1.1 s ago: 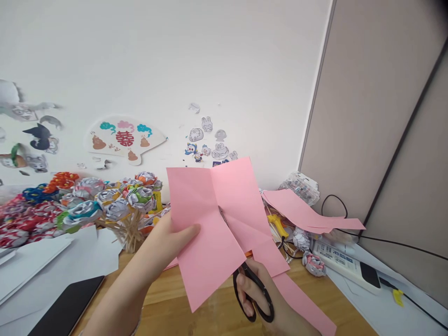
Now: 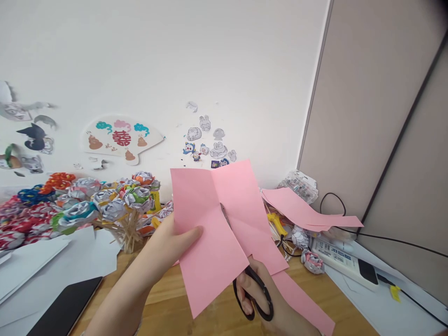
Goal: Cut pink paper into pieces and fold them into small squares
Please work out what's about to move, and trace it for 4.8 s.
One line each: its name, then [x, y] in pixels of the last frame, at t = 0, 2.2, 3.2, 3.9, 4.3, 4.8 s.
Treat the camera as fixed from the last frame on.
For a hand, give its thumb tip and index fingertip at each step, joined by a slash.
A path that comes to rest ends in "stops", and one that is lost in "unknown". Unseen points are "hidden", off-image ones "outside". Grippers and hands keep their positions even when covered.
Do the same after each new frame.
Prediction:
black-handled scissors: [244, 265] hidden hidden [259, 257] stops
pink paper sheet: [217, 226] [231, 238] [235, 238] [231, 236] stops
left hand: [207, 228]/[207, 217] [222, 235]/[225, 219] [224, 221]/[225, 227] [223, 218]/[222, 215] stops

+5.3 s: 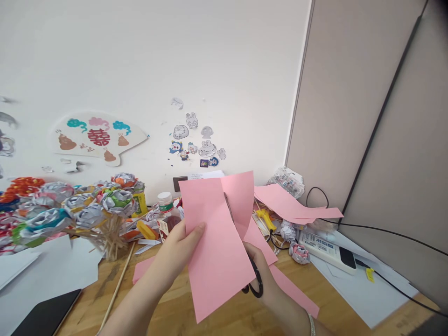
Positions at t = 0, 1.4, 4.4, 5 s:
black-handled scissors: [249, 259] [244, 246] [246, 245] [248, 247]
pink paper sheet: [217, 239] [217, 254] [224, 261] [226, 262]
left hand: [209, 220]/[209, 220] [212, 223]/[213, 230] [219, 229]/[218, 239] [220, 231]/[221, 239]
right hand: [235, 255]/[237, 264] [233, 250]/[243, 261] [243, 243]/[246, 261] [240, 243]/[249, 258]

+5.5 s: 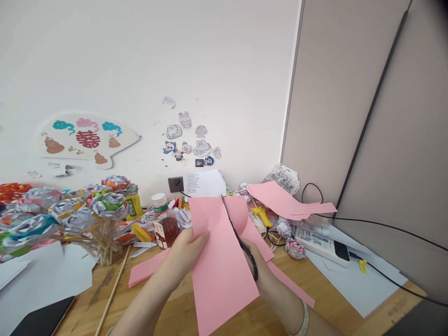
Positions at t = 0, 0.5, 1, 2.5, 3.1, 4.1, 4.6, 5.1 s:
black-handled scissors: [242, 244] [242, 243] [233, 243] [267, 242] stops
pink paper sheet: [220, 261] [221, 263] [202, 254] [181, 270] [174, 264] [222, 289] [221, 285] [202, 298]
pink paper half-sheet: hidden hidden [247, 223] hidden [238, 299] hidden hidden hidden
left hand: [214, 232]/[215, 239] [215, 234]/[215, 243] [198, 226]/[199, 228] [178, 248]/[176, 250] [171, 244]/[170, 246] [217, 268]/[223, 267] [217, 263]/[223, 266] [207, 274]/[203, 292]
right hand: [235, 244]/[246, 256] [237, 242]/[250, 256] [227, 246]/[230, 256] unknown

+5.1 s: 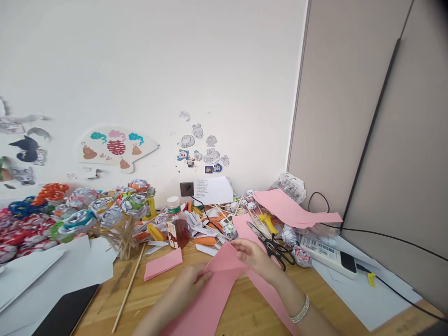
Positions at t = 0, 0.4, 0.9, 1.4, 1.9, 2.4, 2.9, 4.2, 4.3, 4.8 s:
pink paper sheet: [210, 294] [206, 259] [208, 266] [211, 260] [209, 265] [219, 253] [218, 262] [223, 267] stops
left hand: [214, 273]/[211, 289] [186, 274]/[192, 256] [192, 268]/[198, 259] [196, 263]/[202, 262] [193, 260]/[200, 259] [202, 256]/[207, 261] unknown
right hand: [235, 253]/[229, 251] [236, 243]/[235, 248] [228, 262]/[223, 252] [230, 255]/[225, 250] [231, 257]/[225, 251] [240, 248]/[238, 242] [222, 266]/[217, 253] [227, 255]/[227, 246] stops

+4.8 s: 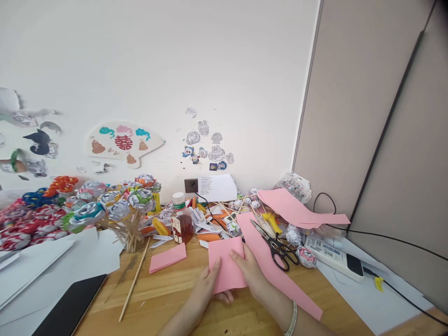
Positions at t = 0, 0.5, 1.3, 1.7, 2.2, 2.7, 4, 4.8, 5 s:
pink paper sheet: [227, 264] [228, 264] [231, 265] [232, 267] [223, 260] [219, 255] [218, 255] [228, 268] [229, 269]
left hand: [222, 256]/[230, 274] [223, 257]/[224, 257] [224, 260]/[228, 271] [226, 262]/[229, 270] [216, 255]/[219, 270] [210, 251]/[214, 264] [212, 252]/[212, 266] [219, 261]/[221, 279] [220, 262]/[220, 282]
right hand: [232, 250]/[230, 244] [232, 251]/[231, 243] [239, 242]/[236, 247] [243, 239]/[242, 250] [235, 247]/[232, 254] [229, 254]/[225, 252] [230, 255]/[239, 266] [240, 243]/[244, 255] [241, 242]/[247, 254]

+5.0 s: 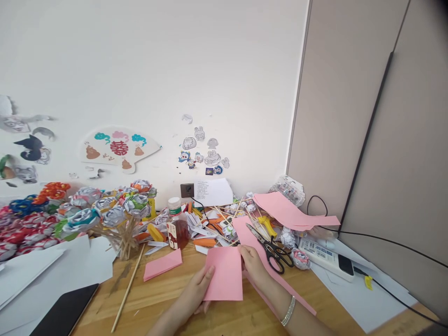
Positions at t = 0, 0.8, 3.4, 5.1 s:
pink paper sheet: [225, 273] [216, 265] [221, 252] [220, 252]
left hand: [216, 267]/[216, 287] [215, 272]/[210, 286] [203, 261]/[208, 264] [202, 264]/[205, 273]
right hand: [237, 246]/[243, 258] [225, 256]/[224, 251] [237, 248]/[235, 246] [234, 256]/[232, 253]

